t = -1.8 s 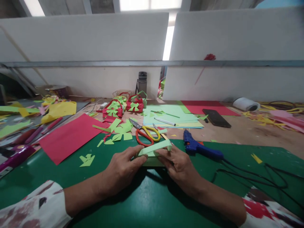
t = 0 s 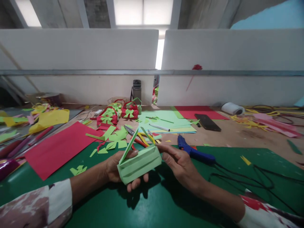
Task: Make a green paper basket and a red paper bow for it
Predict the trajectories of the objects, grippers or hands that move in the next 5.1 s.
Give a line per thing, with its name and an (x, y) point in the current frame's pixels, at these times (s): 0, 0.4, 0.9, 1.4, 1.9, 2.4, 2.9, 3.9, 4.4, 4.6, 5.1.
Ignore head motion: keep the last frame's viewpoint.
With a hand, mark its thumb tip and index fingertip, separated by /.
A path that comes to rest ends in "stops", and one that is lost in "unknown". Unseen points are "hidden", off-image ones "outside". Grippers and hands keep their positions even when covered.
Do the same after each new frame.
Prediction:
green paper basket: (140, 165) (142, 167) (141, 166) (146, 166) (159, 150) (164, 147) (157, 151) (140, 148) (132, 137) (132, 136) (128, 116)
left hand: (138, 149)/(153, 168) (139, 153)/(154, 168) (140, 156)/(154, 167) (153, 164)/(159, 159) (138, 139)/(142, 144) (140, 161)/(141, 142) (142, 159)/(143, 141) (134, 144)/(135, 144) (129, 130)/(128, 133) (128, 129)/(128, 131) (124, 115)/(124, 114)
right hand: (162, 153)/(154, 146) (163, 149)/(155, 144) (160, 163)/(151, 149) (154, 157)/(151, 154) (164, 145)/(163, 150) (167, 146)/(162, 146) (162, 146)/(162, 153) (157, 153)/(158, 144) (156, 160)/(155, 150) stops

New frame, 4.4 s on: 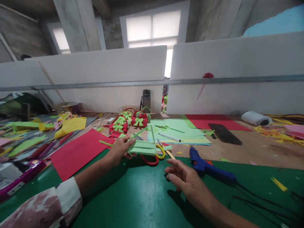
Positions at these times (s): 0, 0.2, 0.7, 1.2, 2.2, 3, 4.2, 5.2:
green paper basket: (142, 148) (142, 146) (138, 126) (139, 127) stops
large red paper sheet: (80, 153) (80, 153) (80, 153) (80, 153) (72, 142) (78, 137) (80, 139) (88, 143)
long green paper strip: (107, 144) (107, 144) (107, 144) (107, 144) (99, 125) (106, 133) hidden hidden
rectangular green paper scrap: hidden hidden hidden hidden hidden (132, 151) (132, 151) (157, 157)
left hand: (138, 140)/(138, 143) (138, 139)/(137, 140) (133, 124)/(133, 122) (134, 131)/(133, 127) (93, 137)/(89, 137) (99, 137)/(104, 134) (118, 122)/(116, 124) (149, 148)/(150, 145)
right hand: (166, 174)/(165, 162) (166, 175)/(164, 164) (166, 174)/(164, 164) (166, 174)/(165, 164) (162, 172)/(161, 163) (163, 174)/(161, 165) (164, 175)/(160, 166) (174, 186)/(167, 166)

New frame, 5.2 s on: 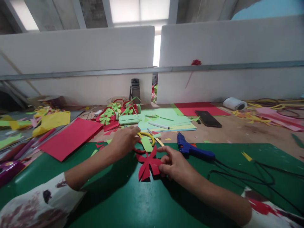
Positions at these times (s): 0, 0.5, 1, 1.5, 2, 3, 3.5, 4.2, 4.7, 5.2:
red paper bow cutout: (149, 162) (155, 170) (153, 180) (153, 181) (154, 179) stops
blue hot glue gun: (189, 148) (189, 148) (189, 148) (189, 148) (189, 148) (191, 179) (185, 182) (192, 187) (185, 183) (187, 182)
left hand: (138, 137)/(139, 134) (149, 153)/(147, 154) (128, 153)/(129, 156) (147, 198)/(146, 193) (153, 208)/(152, 201) (147, 198)/(144, 194) (148, 201)/(146, 193) (148, 201)/(148, 196) (147, 199)/(148, 194) (147, 198)/(147, 195)
right hand: (162, 168)/(156, 152) (169, 175)/(161, 156) (166, 177)/(158, 161) (167, 172)/(162, 169) (195, 156)/(190, 147) (197, 206)/(188, 197) (190, 208)/(188, 205) (195, 210)/(192, 197) (192, 207)/(183, 186) (191, 204)/(185, 188)

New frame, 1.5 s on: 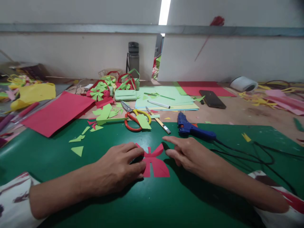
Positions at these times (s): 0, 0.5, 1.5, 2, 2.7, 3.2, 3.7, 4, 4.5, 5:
blue hot glue gun: (190, 128) (190, 128) (191, 158) (184, 160) (190, 164) (184, 161) (186, 161) (183, 159) (185, 162) (184, 163)
left hand: (144, 174)/(143, 168) (150, 183)/(150, 177) (144, 174)/(141, 169) (145, 176)/(143, 169) (145, 176)/(145, 171) (144, 175)/(145, 170) stops
right hand: (167, 151)/(161, 148) (196, 135)/(192, 126) (196, 182)/(185, 173) (188, 184)/(185, 180) (193, 185)/(189, 173) (191, 183)/(181, 163) (190, 180)/(183, 165) (190, 183)/(181, 164) (191, 181)/(184, 163) unknown

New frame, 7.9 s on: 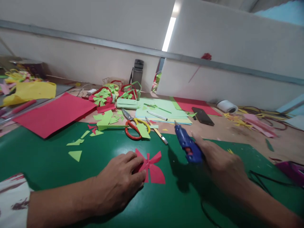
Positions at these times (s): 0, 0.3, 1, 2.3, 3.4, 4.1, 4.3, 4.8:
blue hot glue gun: (188, 145) (185, 136) (177, 129) stops
left hand: (143, 181)/(142, 180) (143, 181)/(143, 179) (143, 182)/(145, 178) (144, 183)/(143, 178) (144, 181)/(143, 179) (145, 184)/(144, 179) (147, 184)/(145, 178) (150, 186)/(149, 174)
right hand: (199, 153)/(190, 134) (187, 140)/(188, 126) (162, 142)/(160, 145) (152, 158)/(154, 160) (152, 159)/(154, 160) (156, 162)/(155, 163) stops

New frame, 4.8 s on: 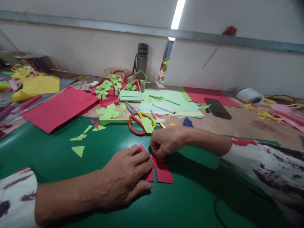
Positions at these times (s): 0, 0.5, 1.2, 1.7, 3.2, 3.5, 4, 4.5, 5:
left hand: (154, 186)/(154, 172) (159, 184)/(151, 176) (160, 176)/(156, 168) (158, 174)/(152, 171) (154, 169)/(154, 172) (154, 169)/(157, 170) (153, 170)/(152, 174) (153, 171)/(151, 173) (150, 173)/(148, 177)
right hand: (162, 160)/(161, 161) (161, 160)/(161, 160) (176, 172)/(175, 168) (169, 163)/(165, 161) (161, 164)/(164, 174) (160, 158)/(160, 171) (162, 164)/(160, 169) (162, 159)/(165, 169) (160, 159)/(169, 169)

